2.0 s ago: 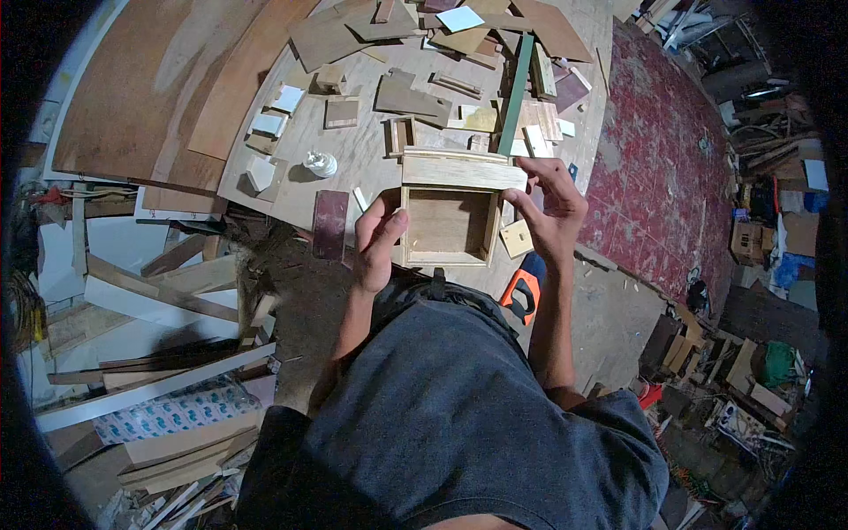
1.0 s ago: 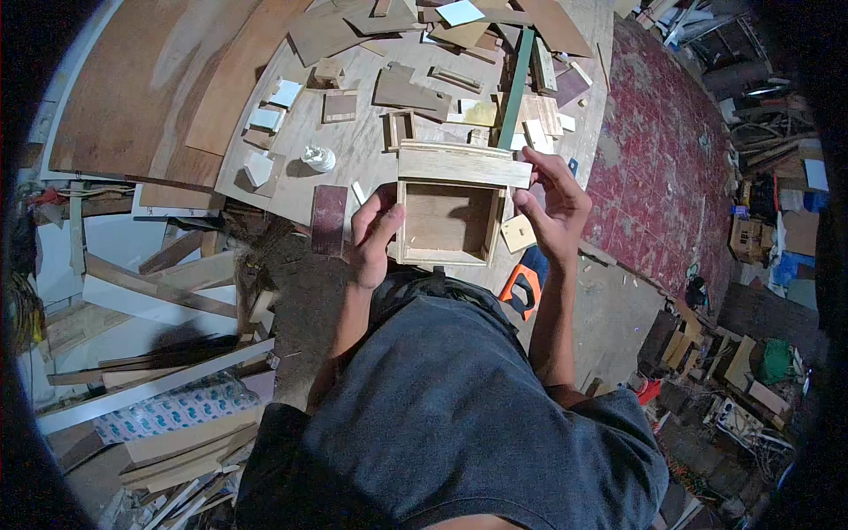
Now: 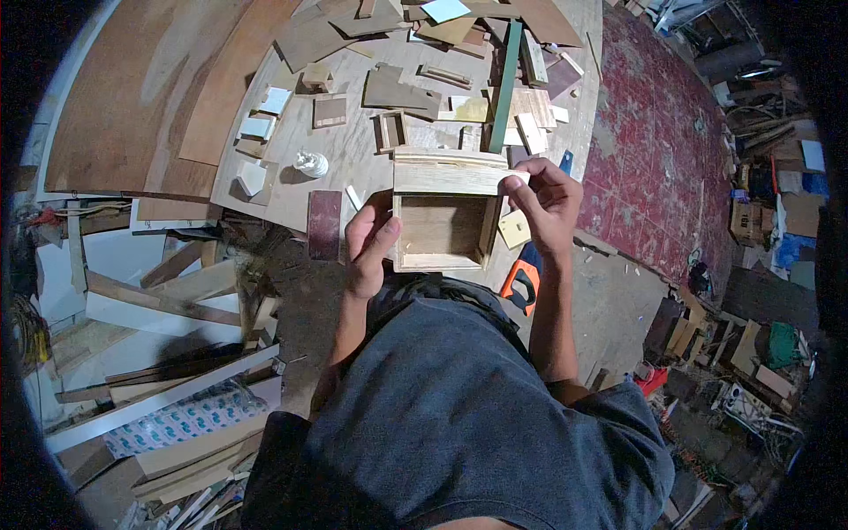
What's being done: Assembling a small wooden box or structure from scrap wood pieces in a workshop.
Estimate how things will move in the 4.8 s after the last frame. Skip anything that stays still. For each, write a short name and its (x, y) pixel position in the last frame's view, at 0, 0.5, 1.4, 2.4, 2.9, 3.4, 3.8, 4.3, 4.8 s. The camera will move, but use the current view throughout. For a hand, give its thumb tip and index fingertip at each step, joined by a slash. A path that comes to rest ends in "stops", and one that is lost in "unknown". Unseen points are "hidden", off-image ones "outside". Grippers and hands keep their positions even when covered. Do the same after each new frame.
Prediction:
small open wooden box: (445, 213) (446, 212) (445, 212) (340, 224) (363, 223) (441, 224) (453, 225) (457, 223) (459, 226)
long pale wood slat: (460, 176) (460, 173) (458, 171) (490, 209) (497, 207) hidden hidden hidden hidden
thin tan plywood strip: hidden hidden hidden (475, 255) (478, 248) (513, 192) (496, 203) (477, 188) (469, 196)
left hand: (396, 220)/(406, 196) (394, 217)/(407, 195) (393, 217)/(407, 194) (299, 249)/(302, 228) (318, 243)/(320, 218) (392, 228)/(403, 206) (407, 226)/(420, 209) (413, 226)/(425, 209) (416, 228)/(428, 208)
right hand: (509, 178)/(511, 176) (511, 174)/(511, 173) (510, 176)/(510, 173) (494, 231)/(512, 225) (483, 249)/(489, 251) (525, 198)/(525, 189) (518, 208)/(530, 189) (517, 207)/(514, 198) (507, 203)/(516, 193)

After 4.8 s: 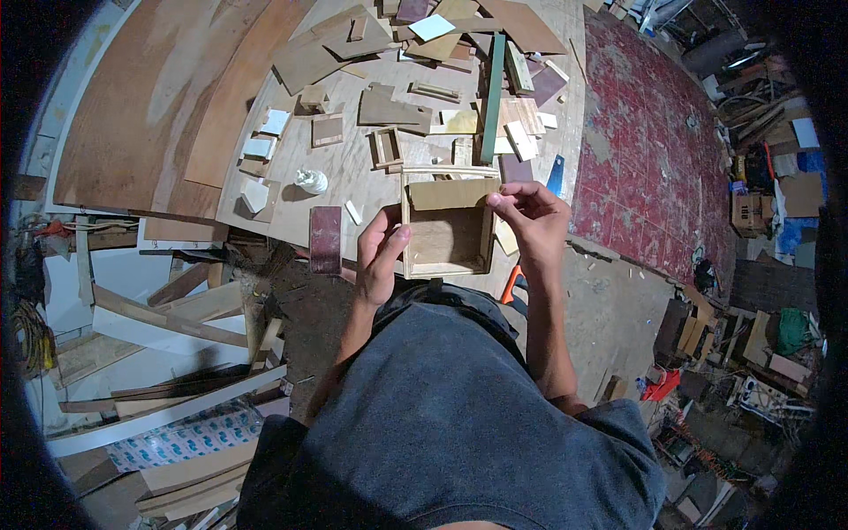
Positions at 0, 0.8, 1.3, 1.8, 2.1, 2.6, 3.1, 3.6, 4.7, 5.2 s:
right hand: (492, 198)/(500, 188) (485, 208)/(503, 181) (464, 222)/(475, 190) (467, 214)/(479, 183) (465, 215)/(480, 177) (481, 219)/(514, 188) (482, 215)/(506, 195) (461, 220)/(482, 186) stops

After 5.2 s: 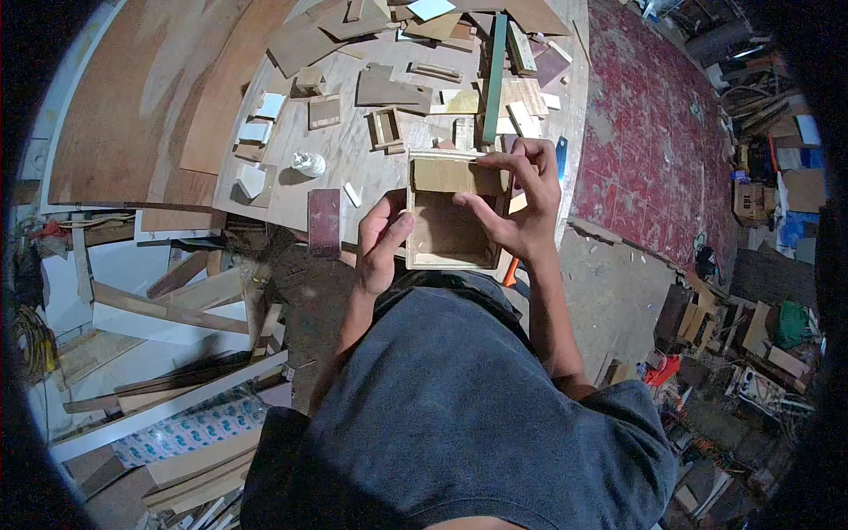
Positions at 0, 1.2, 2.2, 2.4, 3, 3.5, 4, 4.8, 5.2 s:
small open wooden box: (453, 213) (450, 213) (451, 214) (451, 213) (451, 211) (448, 207) (446, 209) (442, 212) (420, 207)
thin tan plywood strip: (457, 176) (454, 175) (453, 175) (453, 174) (454, 173) (448, 169) (446, 174) (513, 166) (489, 215)
left hand: (409, 213)/(422, 194) (404, 215)/(417, 195) (402, 214)/(416, 195) (402, 215)/(416, 196) (403, 214)/(417, 194) (401, 211)/(414, 193) (407, 215)/(415, 195) (394, 216)/(405, 195) (363, 210)/(376, 187)
right hand: (463, 198)/(489, 163) (477, 198)/(498, 162) (475, 195)/(496, 162) (475, 193)/(496, 162) (477, 191)/(498, 159) (493, 183)/(510, 155) (469, 196)/(482, 164) (496, 191)/(519, 162) (485, 214)/(499, 206)

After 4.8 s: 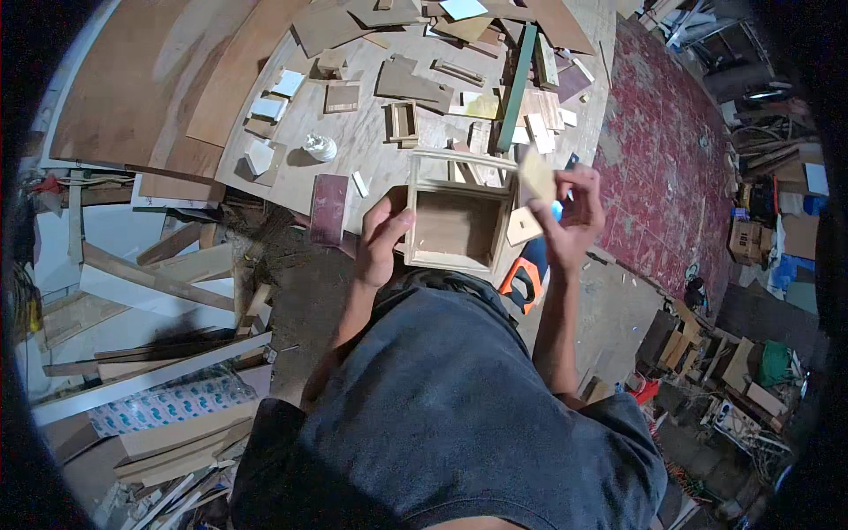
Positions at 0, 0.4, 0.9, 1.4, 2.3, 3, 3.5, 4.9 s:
small open wooden box: (460, 215) (437, 206) (414, 181) (420, 184) (430, 173) (456, 181) (455, 183) (408, 195)
thin tan plywood strip: (535, 179) (495, 221) (481, 227) stops
left hand: (411, 212)/(423, 192) (379, 203)/(394, 180) (376, 194)/(379, 173) (406, 213)/(391, 191) (399, 210)/(389, 181) (396, 182)/(416, 170) (422, 199)/(428, 190) (387, 193)/(383, 185)
right hand: (515, 201)/(541, 176) (490, 220)/(505, 213) (486, 224)/(488, 213) (446, 205)/(454, 171) (458, 201)/(477, 160) (499, 217)/(473, 195) (497, 192)/(481, 188) (452, 228)/(452, 220)

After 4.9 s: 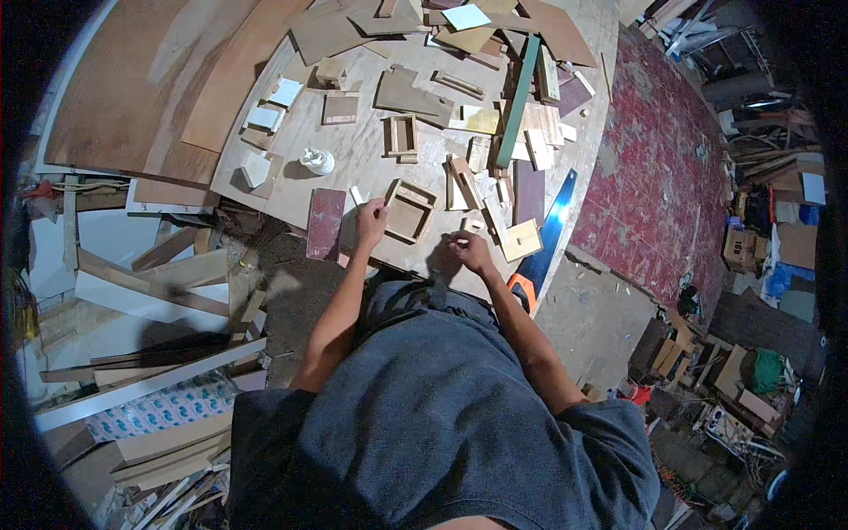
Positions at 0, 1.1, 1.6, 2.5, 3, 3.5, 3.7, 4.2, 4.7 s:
small open wooden box: (407, 212) (412, 212) (412, 212) (412, 212) (411, 211) (411, 216) (409, 203) (421, 181) (427, 187)
left hand: (386, 208)/(382, 200) (385, 233)/(380, 218) (339, 238)/(318, 217) (364, 251)/(353, 236) (392, 221)/(385, 215) (393, 222)/(390, 217) (389, 216)/(390, 207) (401, 203)/(402, 193) (404, 209)/(400, 199)
right hand: (449, 245)/(449, 236) (484, 271)/(493, 264) (490, 230)/(501, 219) (464, 177)/(474, 170) (433, 184)/(440, 171) (474, 187)/(473, 186) (464, 202)/(462, 198) (442, 199)/(437, 188) (462, 190)/(451, 184)

